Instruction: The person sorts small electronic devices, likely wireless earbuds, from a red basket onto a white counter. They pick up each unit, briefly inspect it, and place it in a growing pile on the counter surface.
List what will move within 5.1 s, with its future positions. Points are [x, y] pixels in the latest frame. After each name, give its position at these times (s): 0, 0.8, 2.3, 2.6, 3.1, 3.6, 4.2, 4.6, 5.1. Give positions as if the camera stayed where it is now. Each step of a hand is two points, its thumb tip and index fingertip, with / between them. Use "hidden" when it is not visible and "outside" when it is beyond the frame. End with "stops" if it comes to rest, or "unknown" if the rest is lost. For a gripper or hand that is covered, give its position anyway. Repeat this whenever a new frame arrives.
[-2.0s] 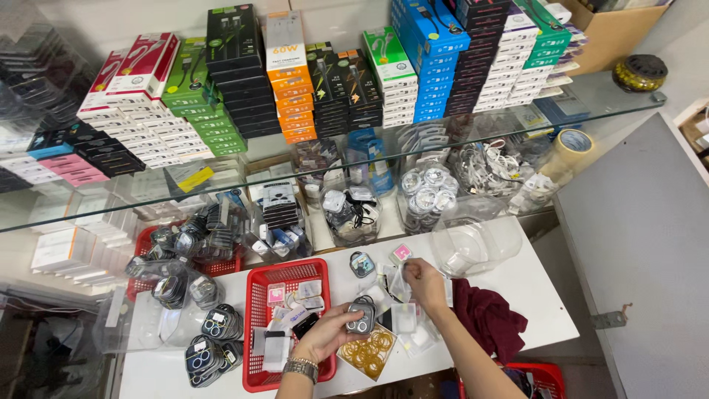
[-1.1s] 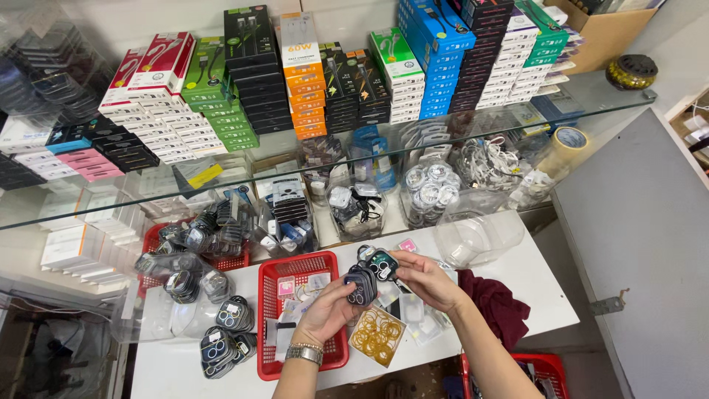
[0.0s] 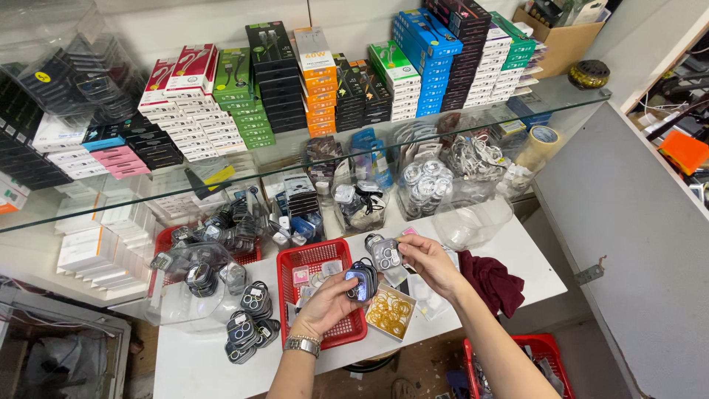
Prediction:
stack of dark camera lens protectors: [360, 282] [367, 275] [243, 326] [243, 325] [314, 280] [342, 271] [369, 279] [377, 264] [375, 260]
single packaged camera lens protector: [385, 254] [376, 264] [260, 292] [254, 292] [249, 297] stops
left hand: [354, 277]/[367, 269] [364, 271]/[371, 268] [232, 327]/[241, 317] [236, 323]/[244, 314] [312, 286]/[309, 272] [345, 271]/[341, 263] [367, 277]/[371, 274] [376, 264]/[378, 263] [373, 260]/[376, 259]
right hand: [402, 246]/[395, 245] [388, 275]/[385, 272] [273, 293]/[273, 293] [268, 285]/[272, 288] [324, 287]/[324, 269] [364, 268]/[359, 256] [395, 262]/[403, 249] [417, 254]/[419, 251] [416, 266]/[409, 251]

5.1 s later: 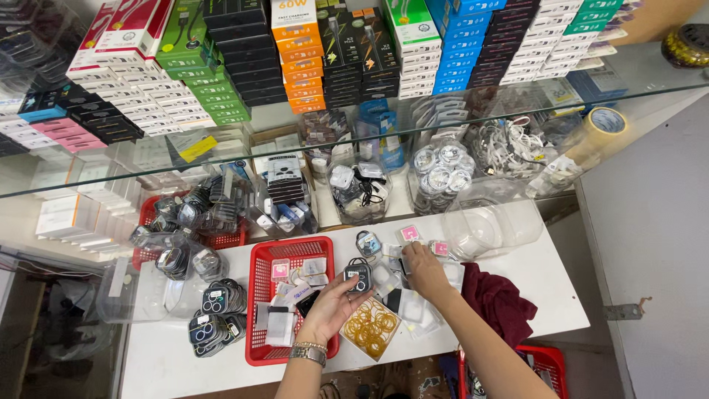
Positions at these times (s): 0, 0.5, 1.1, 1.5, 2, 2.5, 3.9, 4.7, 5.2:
stack of dark camera lens protectors: [358, 276] [358, 276] [353, 285] [336, 303] [286, 316] [219, 340] [368, 286] [370, 279] [366, 248]
single packaged camera lens protector: hidden hidden [392, 268] [354, 275] [309, 279] [212, 292] [210, 302] stops
left hand: [354, 278]/[360, 273] [355, 278]/[361, 271] [349, 287]/[356, 279] [328, 304]/[343, 290] [280, 317]/[294, 300] [215, 339]/[230, 324] [359, 288]/[371, 278] [370, 287]/[372, 276] [350, 269]/[344, 256]
right hand: [411, 277]/[405, 259] [391, 288]/[402, 264] [401, 267]/[401, 261] [368, 275]/[367, 264] [313, 284]/[314, 276] [213, 284]/[212, 274] [394, 255]/[376, 271] [376, 283]/[379, 266] [370, 246]/[379, 232]

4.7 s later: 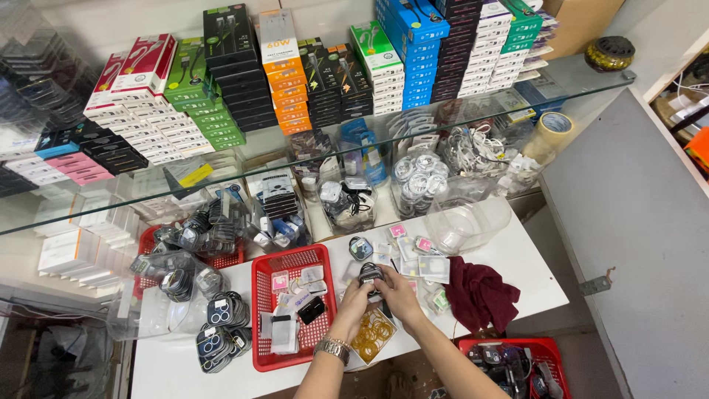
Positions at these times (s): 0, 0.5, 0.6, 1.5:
stack of dark camera lens protectors: [370, 277] [363, 253] stops
left hand: [370, 284]/[371, 276] [351, 273]/[344, 263] [350, 271]/[348, 261] [368, 295]/[369, 288]
right hand: [376, 281]/[377, 267] [367, 250]/[374, 238] [371, 260]/[375, 246] [401, 303]/[394, 288]

